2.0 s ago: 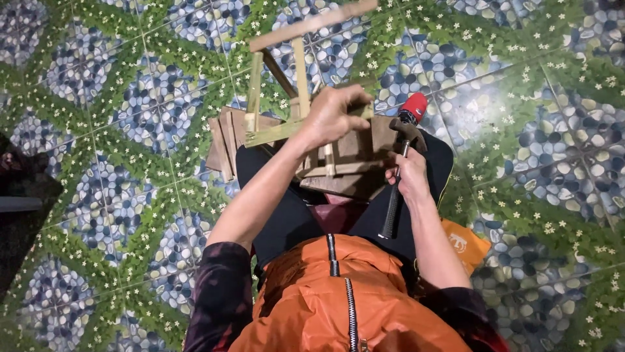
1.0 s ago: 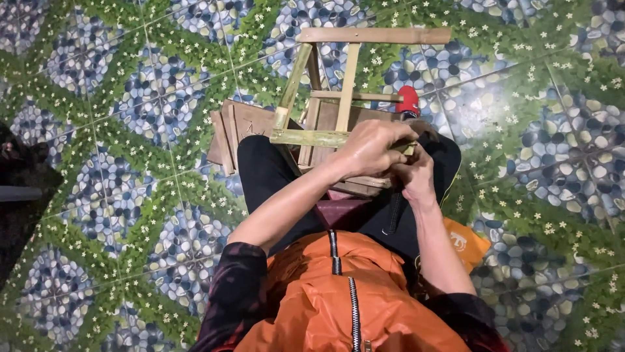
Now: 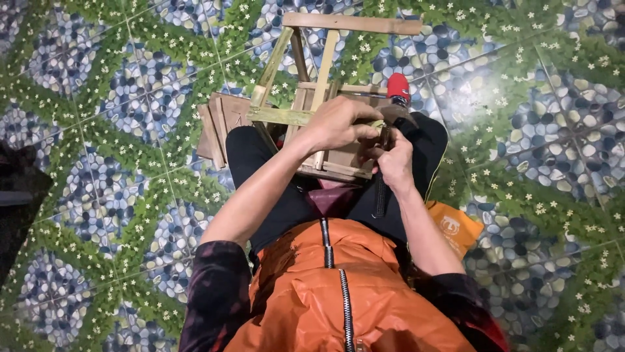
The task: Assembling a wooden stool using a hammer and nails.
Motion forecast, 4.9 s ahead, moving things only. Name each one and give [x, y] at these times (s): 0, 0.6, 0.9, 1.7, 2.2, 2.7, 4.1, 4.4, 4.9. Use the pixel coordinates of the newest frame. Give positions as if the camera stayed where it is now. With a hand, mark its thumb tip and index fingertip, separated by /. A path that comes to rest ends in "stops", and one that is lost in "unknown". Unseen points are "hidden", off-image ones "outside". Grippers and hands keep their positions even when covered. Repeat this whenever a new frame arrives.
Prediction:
wooden stool frame: [324, 88] [316, 92] [312, 91] stops
claw hammer with black handle: [385, 152] [380, 155] [376, 158] [374, 158] [373, 159] [385, 155] [381, 125] [386, 129] [392, 131]
left hand: [378, 132]/[381, 122] [359, 136]/[364, 124] [352, 138]/[359, 128] [354, 131]/[359, 130] [357, 127]/[357, 131] [357, 127]/[359, 132] [356, 129]/[356, 133] stops
right hand: [364, 147]/[374, 141] [368, 154]/[364, 145] [367, 159]/[362, 150] [362, 156]/[359, 151] [362, 158]/[359, 157] [374, 154]/[377, 134] [360, 120]/[364, 127] [372, 120]/[378, 128] [374, 125]/[379, 126]

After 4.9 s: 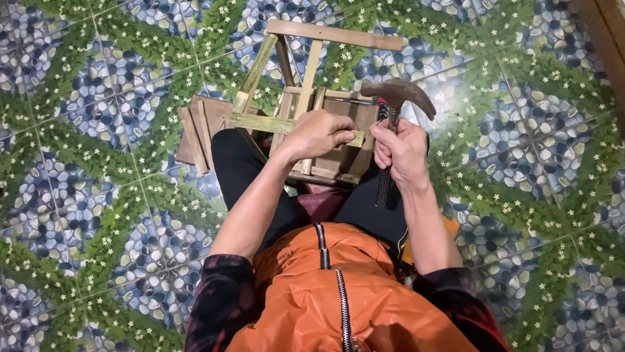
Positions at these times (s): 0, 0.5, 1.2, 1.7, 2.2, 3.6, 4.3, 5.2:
claw hammer with black handle: [390, 134] [385, 142] [385, 135] [383, 135] [380, 136] [377, 135] [375, 135] [376, 145]
left hand: [355, 134]/[352, 139] [354, 133]/[350, 140] [346, 135]/[346, 137] [337, 154]/[343, 135] [338, 146]/[339, 129] [342, 139]/[347, 137] [346, 144]/[340, 143] [341, 160]/[343, 140]
right hand: [372, 129]/[377, 129] [368, 132]/[373, 135] [362, 134]/[366, 137] [364, 133]/[365, 137] [362, 134]/[362, 138] [360, 137]/[360, 139] stops

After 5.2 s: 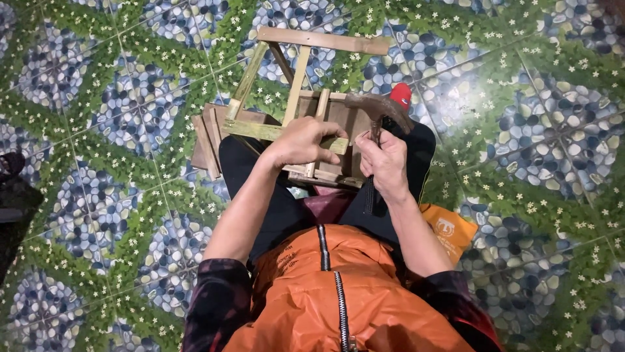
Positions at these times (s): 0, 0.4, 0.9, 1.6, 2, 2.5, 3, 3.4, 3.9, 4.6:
wooden stool frame: [301, 100] [300, 101] [289, 99] [270, 78] [272, 82] [284, 101] [304, 94] [296, 99] [310, 107] [316, 105]
claw hammer with black handle: [374, 145] [367, 150] [365, 155] [368, 143] [368, 139] [373, 140] [375, 144] [378, 154] [374, 153] [368, 167]
left hand: [340, 162]/[342, 141] [323, 159]/[331, 148] [310, 142]/[312, 144] [297, 136]/[307, 142] [322, 156]/[323, 155] [342, 179]/[343, 175] [353, 159]/[349, 162] [347, 156]/[345, 160] [355, 178]/[347, 173] [346, 155]/[353, 137]
right hand: [358, 140]/[360, 144] [352, 146]/[356, 150] [352, 147]/[354, 152] [359, 127]/[360, 131] [361, 123]/[364, 126] [361, 127]/[365, 132] [365, 130]/[364, 132] [368, 138]/[367, 139] [366, 144]/[366, 143] [354, 155]/[355, 158]

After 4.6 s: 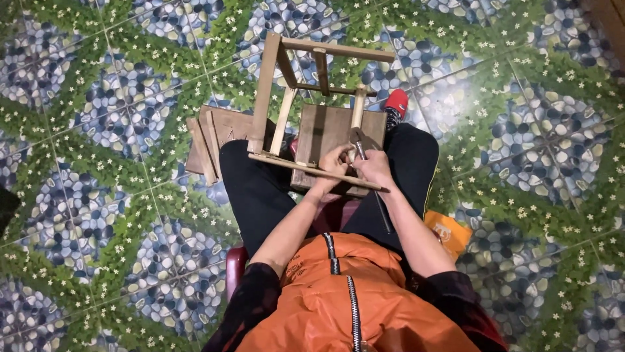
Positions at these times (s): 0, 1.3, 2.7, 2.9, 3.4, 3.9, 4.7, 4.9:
claw hammer with black handle: [369, 174] [372, 181] [381, 207] [378, 206] [376, 205] [377, 205] [357, 180] [358, 179]
left hand: [346, 162]/[353, 143] [355, 170]/[353, 164] [342, 171]/[346, 173] [342, 172]/[347, 173] [343, 172]/[347, 172] [343, 171]/[346, 172] stops
right hand: [355, 162]/[356, 165] [363, 166]/[361, 167] [371, 200]/[366, 194] [371, 201]/[367, 195] [368, 201]/[363, 196] [369, 202]/[365, 195] [349, 176]/[348, 180] [352, 171]/[352, 172]

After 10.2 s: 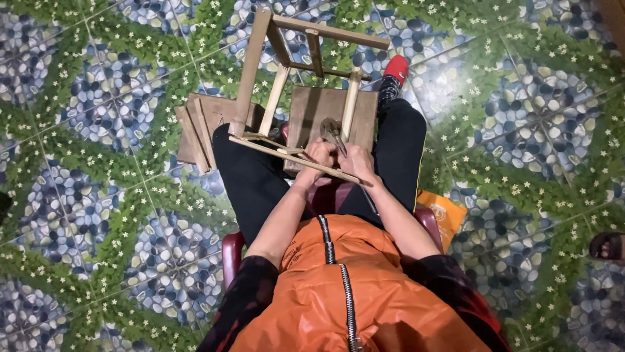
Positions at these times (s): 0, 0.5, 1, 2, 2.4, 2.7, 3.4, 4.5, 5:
right hand: [339, 149]/[341, 155] [342, 149]/[345, 154] [340, 149]/[345, 152] [355, 153]/[355, 155] [352, 158]/[350, 154] [345, 160]/[343, 153] [346, 157]/[344, 151] stops

